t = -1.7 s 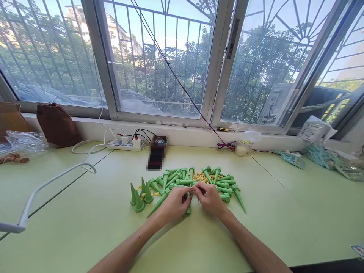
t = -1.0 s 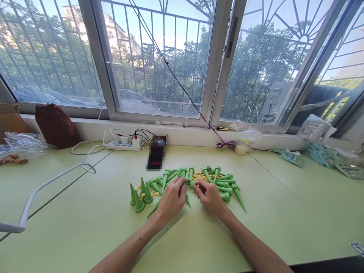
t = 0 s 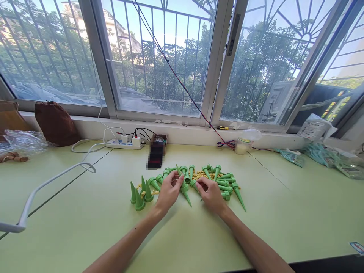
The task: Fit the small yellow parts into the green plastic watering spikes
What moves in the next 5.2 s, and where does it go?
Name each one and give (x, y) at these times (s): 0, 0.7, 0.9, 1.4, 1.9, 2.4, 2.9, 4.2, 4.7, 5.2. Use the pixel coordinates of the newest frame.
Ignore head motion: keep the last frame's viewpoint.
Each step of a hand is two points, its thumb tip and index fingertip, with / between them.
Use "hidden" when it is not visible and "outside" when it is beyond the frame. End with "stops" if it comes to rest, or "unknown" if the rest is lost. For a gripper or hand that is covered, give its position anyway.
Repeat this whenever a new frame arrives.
left hand: (186, 175)/(184, 179) (190, 178)/(184, 183) (191, 179)/(186, 183) (191, 180)/(186, 184) (191, 180)/(187, 184) (190, 180)/(186, 184) (189, 180)/(183, 185) stops
right hand: (196, 183)/(196, 189) (204, 184)/(200, 178) (201, 185)/(199, 179) (200, 187)/(197, 185) (202, 187)/(197, 185) (202, 184)/(200, 185) (198, 180)/(199, 181) (196, 184)/(197, 186) (194, 185)/(196, 188) (194, 185)/(194, 188)

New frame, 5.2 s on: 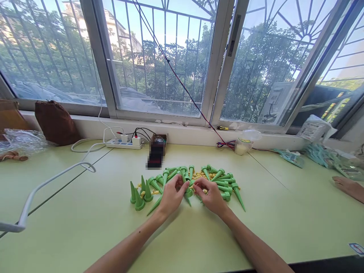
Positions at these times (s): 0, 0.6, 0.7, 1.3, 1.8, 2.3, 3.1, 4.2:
green plastic watering spike: (188, 194) (188, 194) (188, 195) (187, 194) (186, 194) (187, 196) (186, 186) (188, 186)
left hand: (191, 181)/(184, 187) (191, 181)/(183, 186) (190, 180)/(183, 186) (188, 180)/(182, 185) (188, 180)/(183, 185) (190, 183)/(186, 188) (193, 185)/(191, 177) (190, 198)/(193, 178)
right hand: (193, 185)/(194, 188) (193, 187)/(190, 189) (192, 188)/(190, 188) (191, 192)/(188, 187) (191, 192)/(188, 188) (190, 194)/(189, 194) (190, 194)/(193, 197) (192, 192)/(191, 195)

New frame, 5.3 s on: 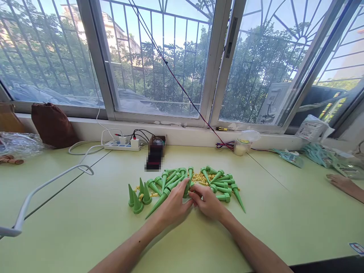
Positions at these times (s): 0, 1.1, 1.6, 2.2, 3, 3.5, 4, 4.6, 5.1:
left hand: (190, 198)/(191, 179) (191, 198)/(193, 181) (190, 198)/(192, 183) (192, 197)/(193, 187) (191, 196)/(192, 187) (192, 197)/(193, 188) (191, 195)/(192, 188) (193, 196)/(192, 189) (186, 196)/(196, 190)
right hand: (190, 193)/(194, 200) (189, 194)/(193, 201) (189, 193)/(194, 202) (190, 192)/(194, 202) (190, 190)/(195, 202) (190, 191)/(194, 202) (190, 191)/(194, 204) (191, 188)/(196, 202) (192, 186)/(196, 199)

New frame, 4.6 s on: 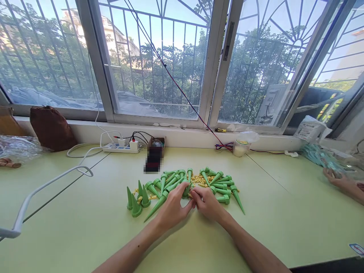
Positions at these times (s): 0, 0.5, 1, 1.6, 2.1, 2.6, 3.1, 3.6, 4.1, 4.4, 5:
left hand: (192, 198)/(192, 191) (186, 198)/(196, 192) (187, 184)/(182, 197) (190, 186)/(185, 196) (191, 187)/(189, 193) (190, 191)/(192, 188) (190, 191)/(192, 188) (191, 191)/(191, 190) (189, 193)/(191, 191) (188, 184)/(188, 193) (187, 180)/(187, 191)
right hand: (191, 191)/(195, 204) (191, 188)/(195, 201) (192, 188)/(197, 202) (193, 186)/(197, 200) (195, 184)/(198, 198) (196, 182)/(199, 196) (196, 183)/(199, 195) (196, 183)/(197, 195) (196, 183)/(198, 195) (195, 184)/(198, 197) (193, 185)/(199, 200)

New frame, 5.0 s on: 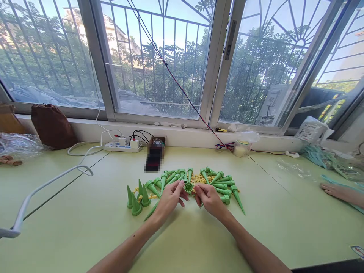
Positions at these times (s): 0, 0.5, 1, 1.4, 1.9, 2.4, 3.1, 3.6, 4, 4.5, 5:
left hand: (187, 180)/(187, 190) (188, 180)/(188, 190) (187, 181)/(189, 186) (189, 185)/(191, 180) (187, 187)/(193, 181) (188, 188)/(194, 185) (193, 191)/(195, 193) (194, 192)/(189, 183) (193, 190)/(189, 185) (192, 191)/(192, 189) (191, 190)/(192, 186)

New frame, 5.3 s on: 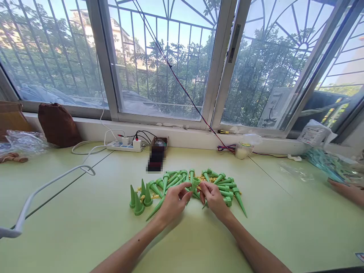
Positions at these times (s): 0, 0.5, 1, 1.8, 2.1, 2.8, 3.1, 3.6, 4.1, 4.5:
left hand: (193, 191)/(194, 188) (194, 191)/(194, 189) (192, 185)/(193, 191) (191, 181)/(190, 196) (194, 185)/(193, 193) (196, 191)/(195, 184) (196, 196)/(197, 182) (194, 197)/(195, 179) (199, 194)/(194, 200) (196, 197)/(195, 197)

